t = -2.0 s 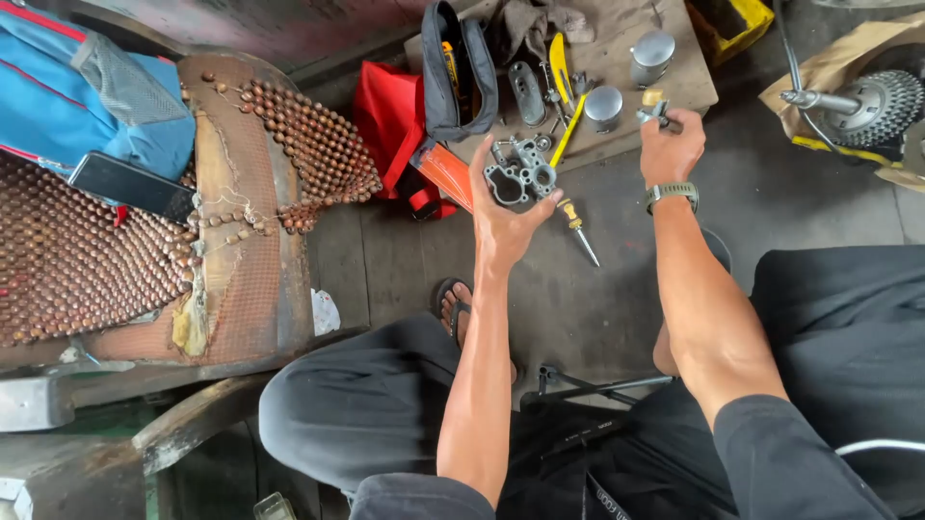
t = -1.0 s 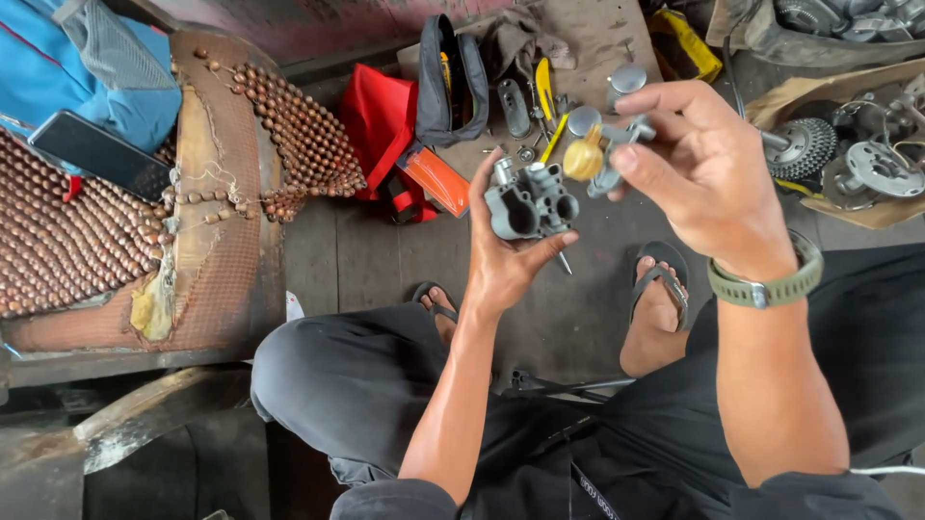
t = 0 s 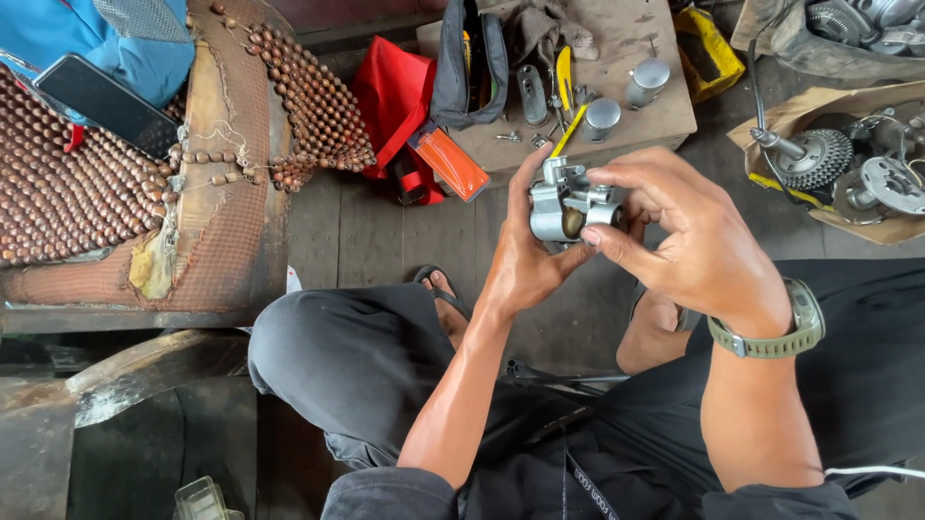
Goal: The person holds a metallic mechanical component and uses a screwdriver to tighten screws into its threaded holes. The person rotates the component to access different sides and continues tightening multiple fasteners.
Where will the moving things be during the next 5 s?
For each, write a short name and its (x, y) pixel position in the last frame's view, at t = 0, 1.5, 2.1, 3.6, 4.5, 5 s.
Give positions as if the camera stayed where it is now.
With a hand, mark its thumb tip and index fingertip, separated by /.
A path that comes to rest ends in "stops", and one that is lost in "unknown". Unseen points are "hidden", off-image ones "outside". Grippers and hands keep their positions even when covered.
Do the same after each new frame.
silver carburetor body: (558, 208) (501, 196) (488, 195) (542, 216) (569, 231) (563, 235)
carburetor cover with yellow float: (597, 207) (514, 217) (504, 212) (561, 242) (557, 249) (551, 254)
small metal screw: hidden hidden hidden (527, 138) (588, 197) (580, 206)
left hand: (602, 242)/(550, 149) (452, 192)/(491, 153) (439, 184)/(501, 168) (550, 235)/(528, 166) (604, 265)/(569, 190) (597, 261)/(564, 195)
right hand: (594, 234)/(589, 177) (706, 93)/(692, 88) (564, 132)/(563, 129) (533, 134)/(527, 120) (604, 201)/(603, 187) (592, 217)/(590, 198)

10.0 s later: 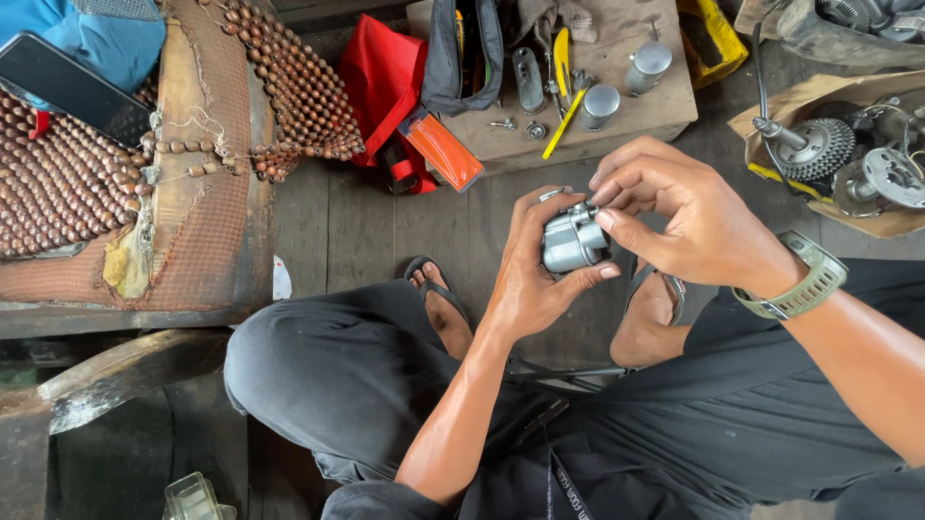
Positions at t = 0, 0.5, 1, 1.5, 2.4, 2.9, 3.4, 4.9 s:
silver carburetor body: (574, 240) (573, 240) (533, 211) (535, 202) (563, 224) (583, 239) (596, 252) (575, 257)
small metal screw: (590, 208) (588, 208) (528, 179) (523, 172) (540, 186) (562, 194) (574, 212) hidden
yellow and brown screwdriver: hidden hidden (569, 242) (569, 242) (625, 47) (682, 71) (695, 135) (612, 154)
left hand: (614, 274)/(580, 199) (613, 274)/(579, 199) (568, 234)/(520, 171) (557, 219)/(517, 169) (520, 200)/(553, 178) (538, 209)/(573, 190) (554, 222)/(587, 206) (548, 210)/(578, 200)
right hand: (604, 220)/(596, 201) (603, 219)/(593, 200) (574, 149)/(574, 149) (556, 228)/(562, 228) (603, 81)/(601, 89) (633, 130)/(614, 124) (642, 178)/(640, 161) (591, 181)/(578, 169)

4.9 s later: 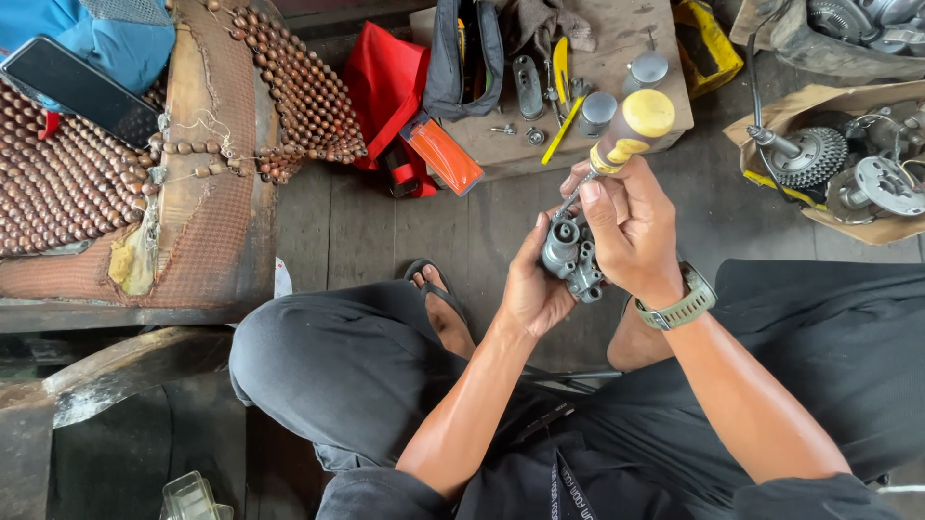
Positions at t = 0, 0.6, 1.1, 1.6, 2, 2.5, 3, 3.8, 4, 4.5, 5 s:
yellow and brown screwdriver: (608, 156) (608, 157) (610, 156) (617, 155) (613, 161) (610, 166) (613, 165) (626, 169) (618, 170) stops
right hand: (588, 181)/(575, 169) (587, 187)/(581, 175) (584, 184)/(586, 172) (583, 189)/(592, 170) (599, 189)/(593, 170) (592, 194)/(590, 171) (598, 192)/(587, 176) (609, 192)/(595, 179) (600, 197)/(592, 180) stops

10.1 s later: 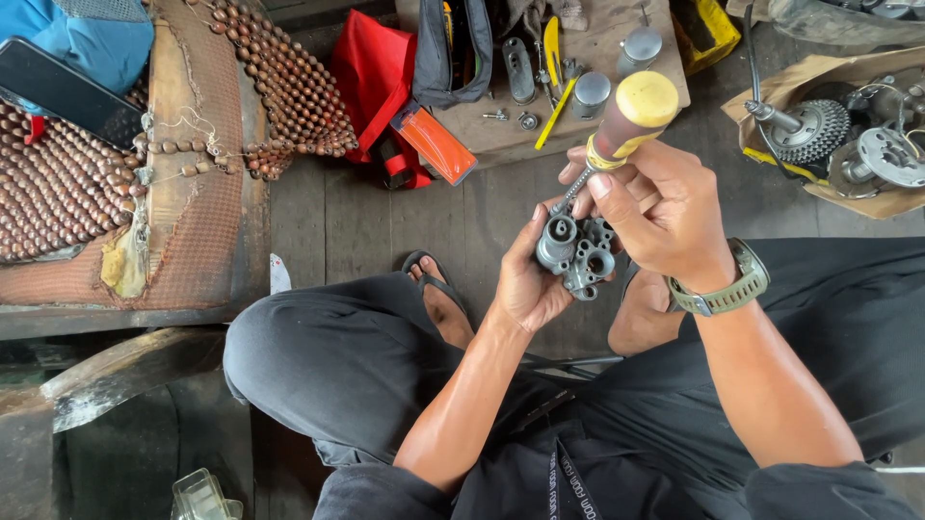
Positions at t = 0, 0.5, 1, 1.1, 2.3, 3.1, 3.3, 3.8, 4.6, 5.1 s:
right hand: (592, 175)/(573, 162) (582, 188)/(578, 175) (595, 185)/(584, 170) (590, 184)/(580, 170) (579, 188)/(578, 178) (583, 184)/(581, 179) (579, 186)/(583, 181) (591, 184)/(578, 170) (595, 183)/(581, 171) (582, 188)/(590, 174)

